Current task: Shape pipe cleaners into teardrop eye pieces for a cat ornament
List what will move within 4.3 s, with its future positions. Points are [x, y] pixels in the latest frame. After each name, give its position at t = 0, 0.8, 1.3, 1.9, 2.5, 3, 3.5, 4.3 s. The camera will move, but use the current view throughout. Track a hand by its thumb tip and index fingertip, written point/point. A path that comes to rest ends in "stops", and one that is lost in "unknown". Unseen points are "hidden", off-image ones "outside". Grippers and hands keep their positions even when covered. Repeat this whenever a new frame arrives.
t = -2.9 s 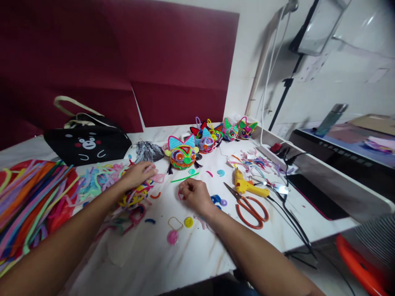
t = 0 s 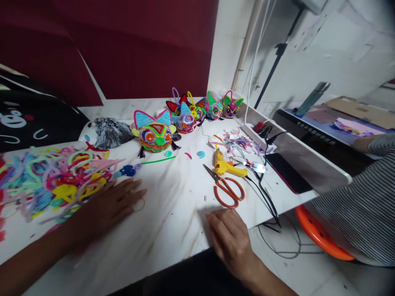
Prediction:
straight green pipe cleaner: [158, 160] [158, 160] [153, 161] [147, 162] [138, 160] [137, 157] [131, 162] [75, 161]
left hand: [129, 207]/[144, 193] [193, 158]/[199, 152] [178, 162]/[181, 160] [175, 172]/[179, 170] [136, 179]/[141, 174] [135, 163]/[132, 164] [133, 160]/[131, 163] unknown
right hand: [214, 225]/[205, 217] [195, 223]/[186, 212] [195, 224]/[186, 214] [196, 225]/[186, 216] [196, 227]/[186, 219] stops

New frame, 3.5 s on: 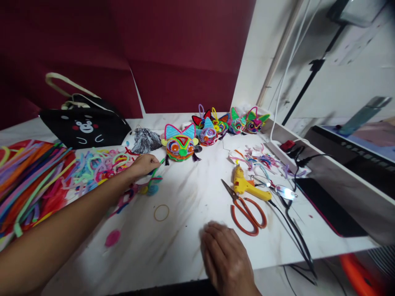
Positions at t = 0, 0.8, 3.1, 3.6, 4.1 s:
pink pipe cleaner coil: [112, 238] [112, 238] [123, 219] stops
straight green pipe cleaner: [158, 167] [121, 161] stops
short pale pink pipe cleaner: hidden hidden hidden [130, 178] [160, 183]
right hand: [209, 245]/[201, 234] [208, 245]/[201, 235] [198, 241]/[182, 235] [198, 237]/[184, 230] [175, 203]/[172, 192]

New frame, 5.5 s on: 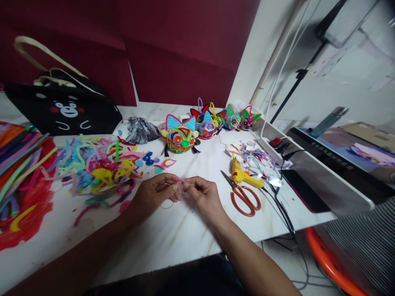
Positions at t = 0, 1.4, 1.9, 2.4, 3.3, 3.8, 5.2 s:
yellow teardrop pipe cleaner piece: hidden hidden [122, 167] [122, 167] [121, 169] hidden [123, 153]
left hand: [181, 186]/[179, 184] [131, 154]/[133, 154] [130, 160]/[125, 157] [121, 143]/[119, 143] [127, 175]/[128, 163] unknown
right hand: [184, 183]/[181, 186] [180, 200]/[177, 209] [181, 203]/[177, 214] [179, 205]/[176, 216] [177, 207]/[175, 218] stops

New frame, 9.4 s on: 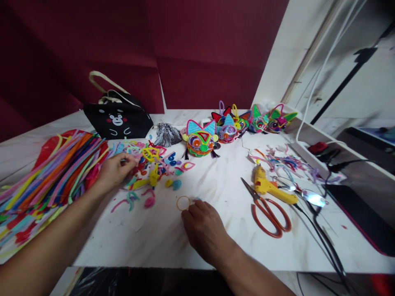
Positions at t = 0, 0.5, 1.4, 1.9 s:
left hand: [141, 161]/[135, 165] [128, 155]/[126, 155] [88, 164]/[91, 159] [121, 201]/[113, 193]
right hand: [189, 217]/[186, 224] [189, 217]/[187, 223] [191, 227]/[189, 238] [199, 245]/[197, 254]

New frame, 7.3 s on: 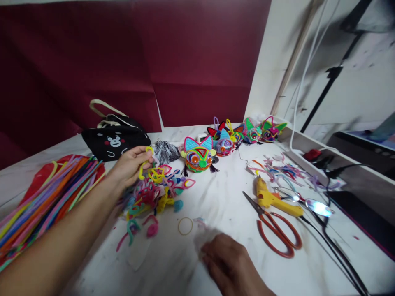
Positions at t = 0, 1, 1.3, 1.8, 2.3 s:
short yellow pipe cleaner: [146, 161] [196, 185] [197, 185] [178, 222] [178, 222]
short pale lilac pipe cleaner: [151, 158] [203, 195] [206, 193] [207, 195] [206, 196]
left hand: [157, 153]/[151, 151] [204, 188]/[198, 185] [203, 184]/[201, 182] [208, 192]/[201, 198] [207, 191]/[202, 196]
right hand: [206, 254]/[201, 258] [204, 202]/[206, 202] [208, 199]/[211, 200] [208, 199]/[209, 198] [206, 204]/[210, 200]

